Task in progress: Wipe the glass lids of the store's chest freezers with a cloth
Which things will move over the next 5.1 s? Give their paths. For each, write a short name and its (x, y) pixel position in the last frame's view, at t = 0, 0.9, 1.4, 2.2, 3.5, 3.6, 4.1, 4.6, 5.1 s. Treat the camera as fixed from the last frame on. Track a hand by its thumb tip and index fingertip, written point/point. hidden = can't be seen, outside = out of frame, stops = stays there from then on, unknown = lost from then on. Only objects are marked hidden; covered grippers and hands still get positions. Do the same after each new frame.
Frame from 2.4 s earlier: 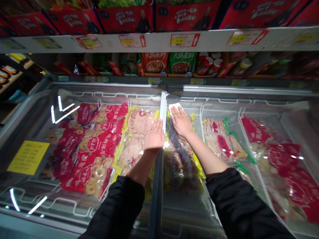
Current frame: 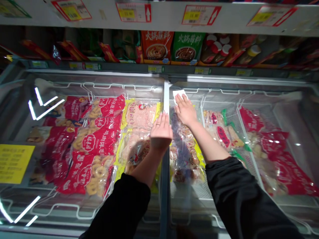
white wiping cloth: (180, 98) (191, 135) (182, 160) (196, 176) (213, 217) (208, 219) (198, 213) (202, 215) (201, 212)
left hand: (168, 125)/(167, 113) (167, 126)/(167, 115) (173, 169)/(176, 153) (174, 208)/(176, 186) (173, 213)/(175, 191) (174, 213)/(176, 191) (173, 213)/(175, 191) (181, 218)/(185, 198) (210, 235)/(211, 215)
right hand: (175, 106)/(174, 96) (191, 149)/(185, 135) (187, 173)/(178, 161) (195, 194)/(189, 177) outside/(205, 219) outside/(201, 220) outside/(194, 215) (228, 221)/(224, 197) (223, 218)/(221, 194)

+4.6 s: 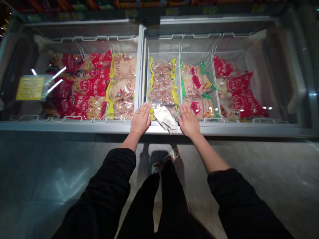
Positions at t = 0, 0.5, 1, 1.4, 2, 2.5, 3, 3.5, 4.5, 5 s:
white wiping cloth: (165, 119) (164, 117) (162, 108) (165, 114) (162, 105) (163, 110) (161, 113) (158, 108) (162, 106) (164, 105)
left hand: (147, 115)/(151, 105) (166, 123)/(170, 116) (167, 114)/(170, 106) (172, 123)/(175, 115) (168, 112)/(171, 104) (171, 117)/(173, 108) (168, 119)/(169, 109) (166, 107)/(167, 96) (172, 103)/(172, 92) (175, 102)/(173, 91)

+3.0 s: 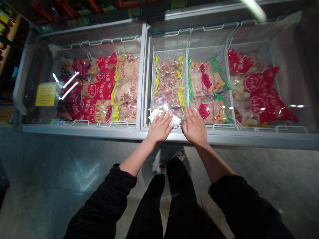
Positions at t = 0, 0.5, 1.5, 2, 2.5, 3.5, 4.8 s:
white wiping cloth: (164, 118) (161, 113) (165, 111) (168, 110) (166, 114) (166, 116) (165, 98)
left hand: (172, 125)/(173, 115) (170, 112)/(171, 100) (177, 108)/(176, 96) (180, 107)/(177, 95) (177, 111)/(174, 99) (177, 110)/(173, 98) (176, 95)/(175, 83)
right hand: (184, 122)/(184, 109) (185, 122)/(186, 109) (186, 122)/(186, 109) (186, 122)/(186, 109) (185, 122)/(185, 109) (184, 122)/(184, 107) (185, 102)/(185, 90)

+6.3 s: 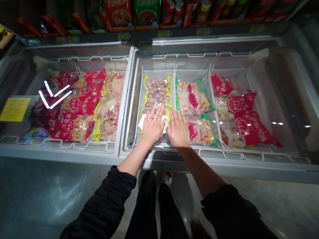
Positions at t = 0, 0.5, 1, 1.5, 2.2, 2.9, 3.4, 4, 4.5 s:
white wiping cloth: (152, 123) (152, 121) (150, 115) (148, 110) (153, 108) (156, 95) (153, 102) (156, 96) (153, 93)
left hand: (165, 120)/(163, 107) (163, 118)/(161, 105) (161, 112)/(159, 100) (159, 104)/(157, 93) (165, 104)/(164, 93) (167, 92)/(167, 82) (165, 99)/(164, 89) (167, 93)/(166, 83) (164, 89)/(162, 80)
right hand: (169, 124)/(170, 111) (169, 124)/(171, 112) (169, 124)/(171, 111) (169, 124)/(171, 112) (169, 124)/(171, 112) (170, 125)/(171, 111) (170, 125)/(170, 111) (174, 117)/(177, 100) (170, 89)/(172, 80)

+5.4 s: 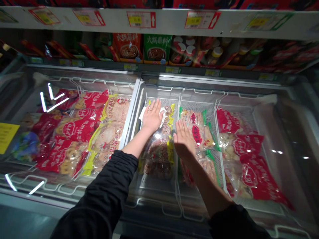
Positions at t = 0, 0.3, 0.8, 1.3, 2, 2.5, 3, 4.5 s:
white wiping cloth: (153, 116) (160, 118) (159, 114) (158, 116) (161, 119) (158, 120) (154, 109) (167, 96)
left hand: (163, 112)/(161, 101) (172, 114)/(170, 104) (170, 110)/(167, 101) (170, 111)/(167, 101) (173, 116)/(171, 106) (170, 117)/(168, 107) (164, 104)/(161, 94) (171, 86)/(173, 80)
right hand: (176, 134)/(176, 121) (176, 134)/(175, 122) (175, 134)/(174, 121) (176, 134)/(175, 121) (175, 133)/(175, 122) (176, 107)/(178, 96) stops

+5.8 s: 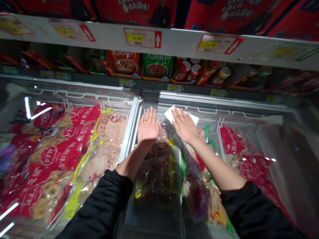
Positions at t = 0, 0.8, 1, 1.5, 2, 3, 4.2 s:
white wiping cloth: (181, 118) (173, 113) (188, 113) (185, 110) (183, 108) (179, 117) (189, 126)
right hand: (174, 120)/(173, 110) (167, 115)/(163, 106) (179, 116)/(177, 105) (178, 112)/(175, 102) (176, 111)/(174, 102) (172, 119)/(170, 109) (180, 126)/(179, 113)

